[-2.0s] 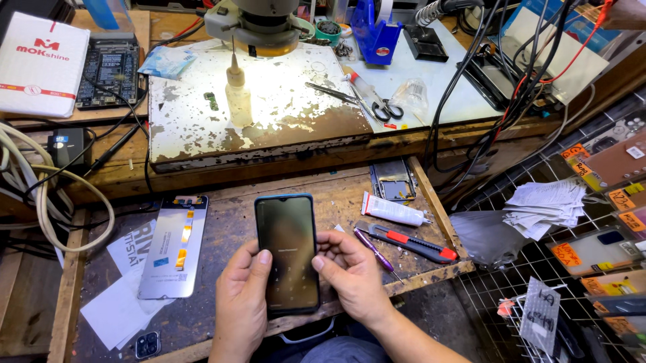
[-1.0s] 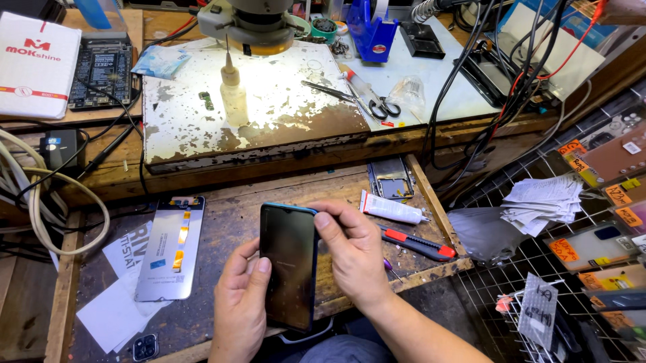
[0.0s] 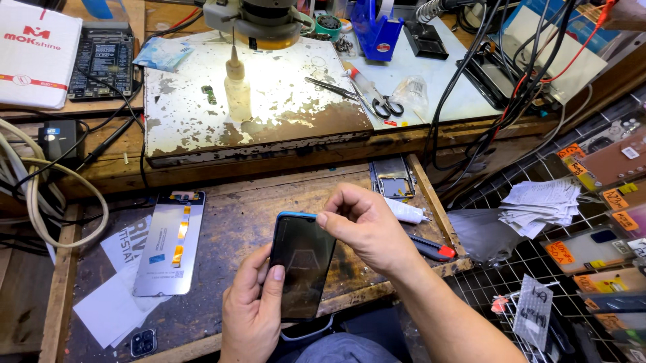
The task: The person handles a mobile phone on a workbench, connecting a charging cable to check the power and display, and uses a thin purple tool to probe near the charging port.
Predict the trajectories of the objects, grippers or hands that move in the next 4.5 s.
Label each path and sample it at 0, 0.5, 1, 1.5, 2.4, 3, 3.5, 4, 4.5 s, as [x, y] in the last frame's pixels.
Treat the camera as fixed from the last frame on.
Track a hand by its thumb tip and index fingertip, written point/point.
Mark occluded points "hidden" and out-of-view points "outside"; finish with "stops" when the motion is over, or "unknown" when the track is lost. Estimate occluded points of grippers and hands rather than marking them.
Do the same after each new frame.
blue smartphone: [302, 266] [313, 269] [317, 270] [316, 270] [327, 249] [327, 263] [333, 273] [328, 261] [309, 240]
left hand: [280, 269]/[276, 244] [288, 270]/[288, 245] [292, 269]/[292, 245] [291, 266]/[295, 247] [280, 293]/[280, 265] [280, 291]/[272, 261] [276, 294]/[281, 296] [313, 307]/[306, 237] [309, 275]/[281, 214]
right hand: [321, 218]/[328, 219] [331, 220]/[336, 224] [313, 217]/[336, 230] [369, 238]/[346, 225] [379, 202]/[366, 196] [375, 215]/[363, 213] [389, 224]/[374, 220] [359, 220]/[346, 217] [358, 214]/[334, 200]

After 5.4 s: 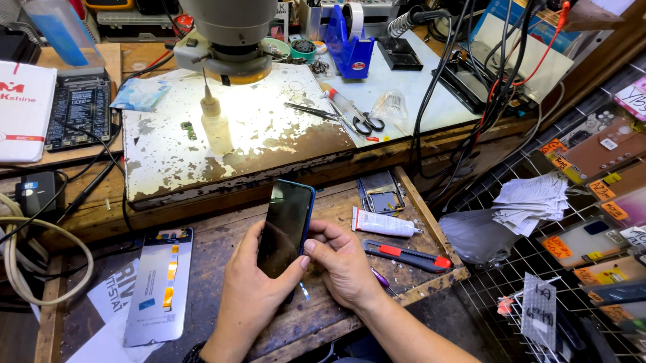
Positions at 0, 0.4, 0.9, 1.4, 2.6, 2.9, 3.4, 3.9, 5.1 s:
blue smartphone: [286, 233] [282, 233] [280, 232] [281, 233] [297, 224] [292, 224] [290, 224] [289, 226] [282, 241]
left hand: [305, 259]/[274, 221] [301, 260]/[262, 218] [300, 260]/[260, 220] [302, 260]/[258, 221] [298, 280]/[273, 216] [286, 268]/[266, 218] [280, 264]/[262, 218] [278, 264]/[262, 221] [259, 247]/[265, 242]
right hand: [309, 242]/[301, 225] [306, 245]/[299, 229] [305, 245]/[297, 229] [304, 246]/[296, 228] [308, 242]/[309, 203] [301, 253]/[308, 199] [297, 271]/[308, 198] [297, 268]/[308, 200] [303, 268]/[299, 212]

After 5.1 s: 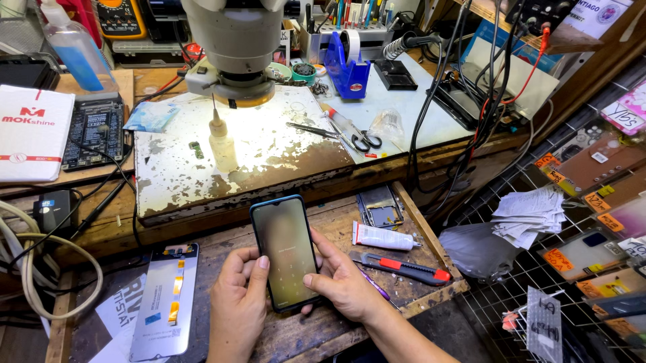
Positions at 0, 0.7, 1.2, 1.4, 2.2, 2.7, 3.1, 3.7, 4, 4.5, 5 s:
blue smartphone: [286, 253] [280, 252] [267, 263] [279, 263] [304, 261] [305, 261] [313, 256] [304, 250] [256, 245] [248, 245] [293, 266]
left hand: [264, 260]/[269, 255] [306, 283]/[268, 235] [252, 279]/[279, 246] [294, 286]/[276, 242] [312, 295]/[277, 236] [312, 297]/[279, 233] [314, 298]/[280, 233] [303, 294]/[292, 247] [218, 274]/[279, 249] [204, 271]/[263, 237] [251, 277]/[305, 276]
right hand: [306, 279]/[302, 225] [308, 308]/[297, 238] [322, 276]/[301, 251] [331, 269]/[308, 246] [351, 238]/[332, 247] [347, 240]/[332, 230] [361, 229]/[343, 222] [371, 231]/[342, 224] [368, 231]/[337, 227] [359, 235]/[330, 232] [335, 251]/[342, 213]

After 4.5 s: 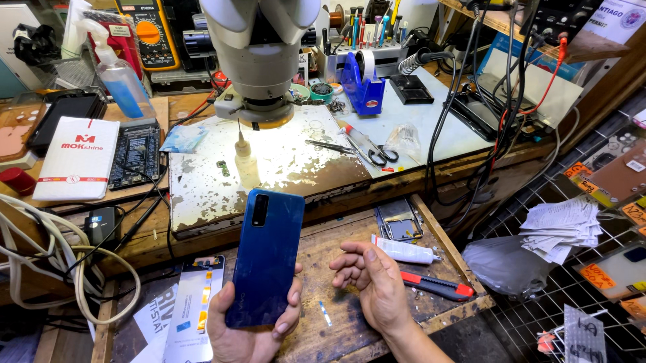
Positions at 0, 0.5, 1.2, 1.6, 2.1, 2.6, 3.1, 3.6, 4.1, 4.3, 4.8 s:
blue smartphone: [265, 259] [308, 280] [315, 287] [319, 289] [339, 276] [329, 281] stops
left hand: [225, 283]/[280, 251] [269, 290]/[321, 290] [279, 291]/[323, 301] [283, 293]/[323, 304] [324, 313]/[326, 294] [328, 316]/[321, 284] [334, 323]/[318, 274] [333, 331]/[314, 273] [333, 333]/[314, 273] [335, 331]/[310, 272] [333, 329]/[302, 263]
right hand: [373, 249]/[345, 247] [349, 265]/[356, 228] [354, 262]/[355, 246] [357, 258]/[355, 250] [348, 266]/[353, 229] [353, 267]/[352, 226] [358, 270]/[351, 223] [357, 277]/[351, 225] [357, 280]/[351, 227] [358, 280]/[353, 224] [360, 285]/[355, 226]

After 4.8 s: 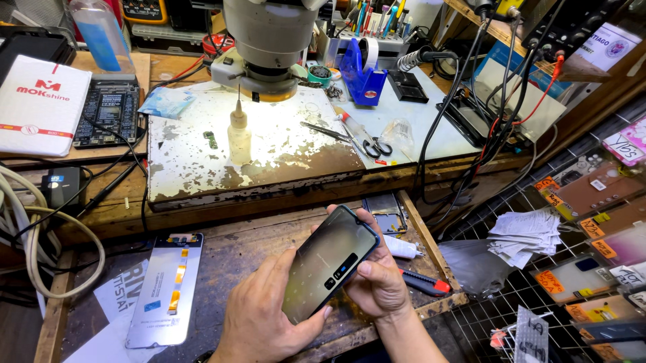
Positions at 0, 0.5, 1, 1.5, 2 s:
right hand: [359, 270]/[357, 210] [357, 270]/[356, 213] [359, 269]/[357, 212] [349, 276]/[353, 207] [340, 282]/[348, 204]

